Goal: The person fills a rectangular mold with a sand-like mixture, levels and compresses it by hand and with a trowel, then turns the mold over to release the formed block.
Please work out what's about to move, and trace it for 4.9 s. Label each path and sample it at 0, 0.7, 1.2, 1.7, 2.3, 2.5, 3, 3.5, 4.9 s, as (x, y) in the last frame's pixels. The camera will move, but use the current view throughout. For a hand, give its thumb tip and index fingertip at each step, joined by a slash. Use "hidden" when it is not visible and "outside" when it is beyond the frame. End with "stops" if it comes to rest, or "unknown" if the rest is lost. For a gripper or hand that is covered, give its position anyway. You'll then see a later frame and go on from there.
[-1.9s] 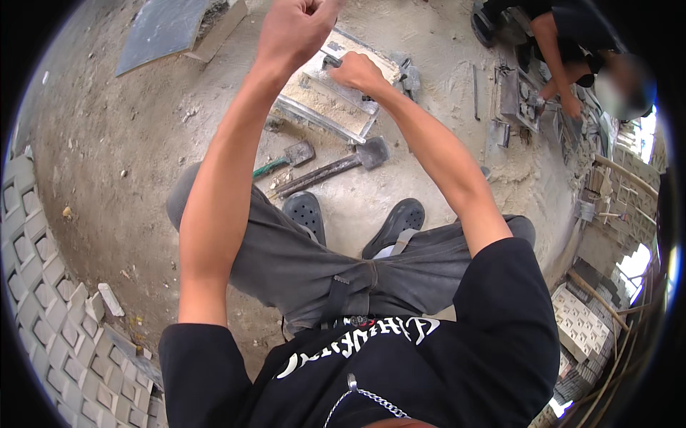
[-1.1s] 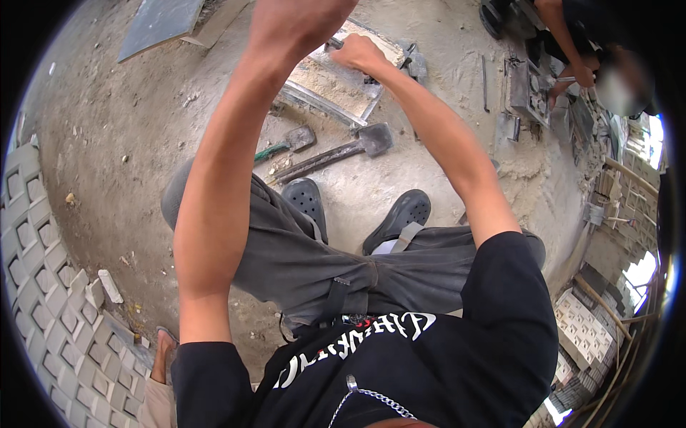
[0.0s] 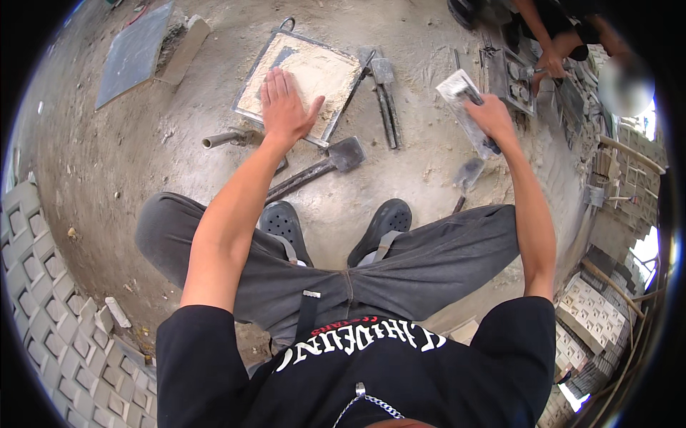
rectangular float with black top handle: (469, 110) (484, 118) (485, 120) (484, 121) (483, 122) (480, 120) (475, 117) (473, 117) (429, 157)
left hand: (321, 95)/(284, 68) (350, 82)/(322, 54) (353, 88)/(352, 58) (344, 73)/(323, 46) (291, 68)/(272, 45) (343, 114)/(338, 80) (379, 115)/(365, 79) (305, 84)/(273, 64) (182, 55)/(178, 42)
right hand: (463, 101)/(473, 106) (480, 112)/(485, 116) (480, 114)/(485, 116) (481, 114)/(485, 116) (478, 116)/(483, 117) (475, 115)/(479, 116) (471, 114)/(476, 113) (471, 114)/(475, 114) (468, 153)/(479, 159)

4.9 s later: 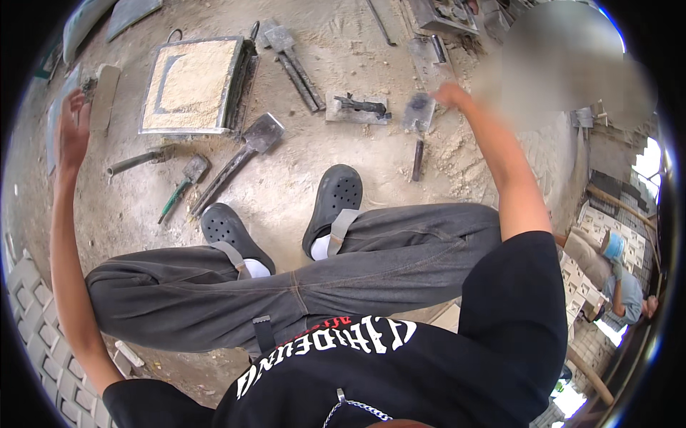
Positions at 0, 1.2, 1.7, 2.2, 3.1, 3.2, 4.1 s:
wide flat trowel with straight handle: (419, 114) (201, 138) (182, 138) (200, 131) (268, 14) (259, 14) (178, 50)
left hand: (79, 108)/(76, 99) (150, 74)/(154, 72) (150, 84)/(155, 82) (164, 99)/(157, 87) (201, 78)/(163, 83) (218, 80)/(181, 75) (187, 97)/(147, 98)
right hand: (414, 94)/(431, 99) (224, 134)/(228, 130) (206, 135)/(213, 132) (225, 130)/(233, 126) (293, 15)/(316, 17) (278, 16)/(303, 16) (185, 29)/(206, 14)

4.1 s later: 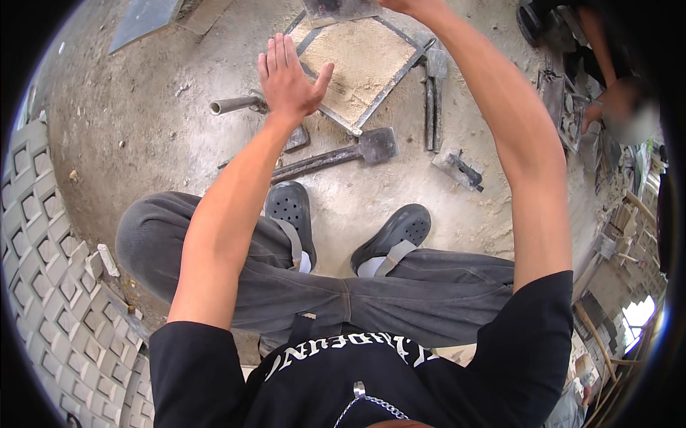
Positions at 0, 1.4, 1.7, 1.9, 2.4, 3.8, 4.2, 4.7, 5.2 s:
wide flat trowel with straight handle: (343, 10) (363, 38) (365, 56) (387, 79) (542, 189) (315, 116) (330, 108) (333, 109) (340, 108)
right hand: outside (392, 40)/(412, 40) (393, 53)/(412, 48) (414, 76)/(437, 74) (548, 192)/(551, 196) (348, 137)/(353, 134) (356, 126)/(362, 126) (361, 124)/(366, 121) (367, 120)/(376, 120)

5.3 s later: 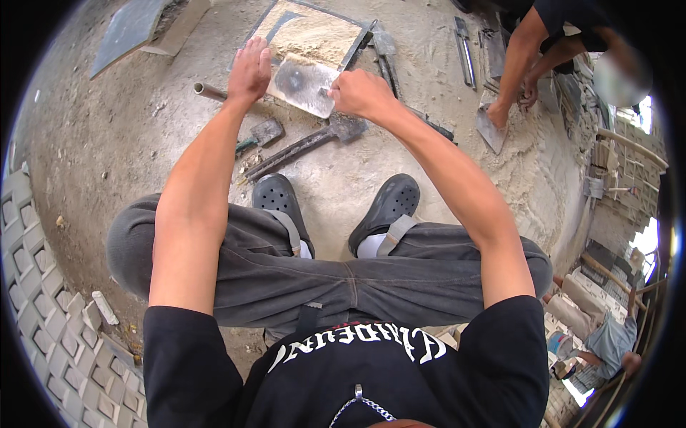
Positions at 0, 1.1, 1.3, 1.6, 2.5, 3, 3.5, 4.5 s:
wide flat trowel with straight handle: (309, 86) (309, 92) (302, 97) (329, 84) (385, 77) (394, 99) (375, 65) (340, 100)
left hand: (267, 50)/(263, 37) (260, 54)/(253, 41) (246, 46)/(246, 39) (272, 54)/(256, 39) (282, 32)/(270, 11) (348, 86)/(354, 56) (298, 43)/(293, 19) (290, 60)/(291, 37)
right hand: (335, 92)/(343, 93) (340, 97)/(341, 97) (334, 103)/(337, 103) (363, 87)/(363, 86) (415, 96)/(412, 87) (423, 117)/(421, 111) (402, 81)/(407, 79) (380, 96)/(390, 101)

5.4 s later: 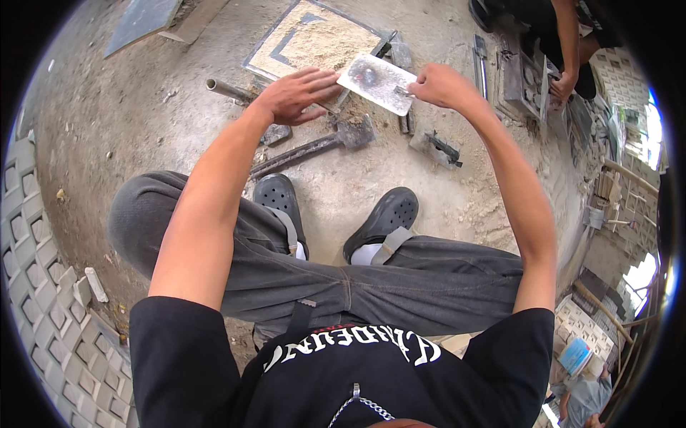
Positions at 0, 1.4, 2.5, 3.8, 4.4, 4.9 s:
wide flat trowel with straight handle: (379, 85) (347, 78) (321, 63) (394, 90) (396, 60) (405, 75)
left hand: (325, 106)/(340, 79) (292, 61)/(288, 36) (271, 53)/(273, 36) (361, 66)/(364, 33) (321, 23)/outside (318, 92)/(326, 44)
right hand: (413, 90)/(426, 93) (374, 75)/(380, 73) (350, 62)/(363, 65) (421, 95)/(435, 100) (418, 75)/(428, 83) (427, 89)/(433, 91)

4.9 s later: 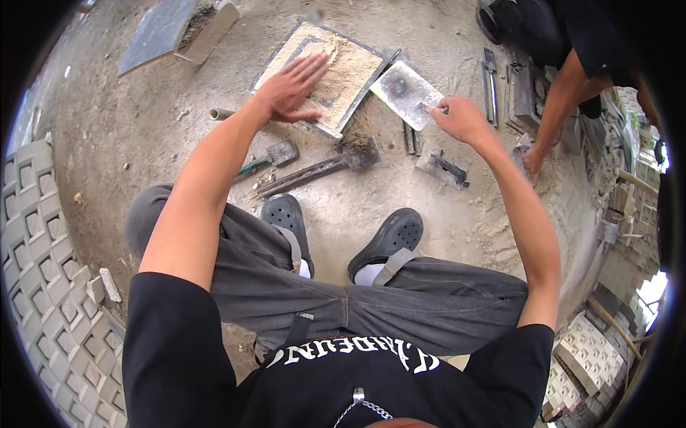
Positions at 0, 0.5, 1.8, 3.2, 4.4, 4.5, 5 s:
wide flat trowel with straight handle: (408, 96) (323, 133) (311, 101) (383, 96) (429, 85) (424, 87) (420, 92)
left hand: (322, 115)/(330, 67) (290, 70)/(289, 44) (254, 60)/(261, 59) (327, 52)/(307, 31) (373, 66)/(375, 39) (360, 55)/(352, 28) (326, 45)/(315, 20)
right hand: (431, 111)/(438, 112) (356, 140)/(362, 140) (338, 107)/(348, 109) (413, 101)/(419, 102) (450, 102)/(463, 105) (447, 98)/(459, 101) (444, 107)/(453, 109)

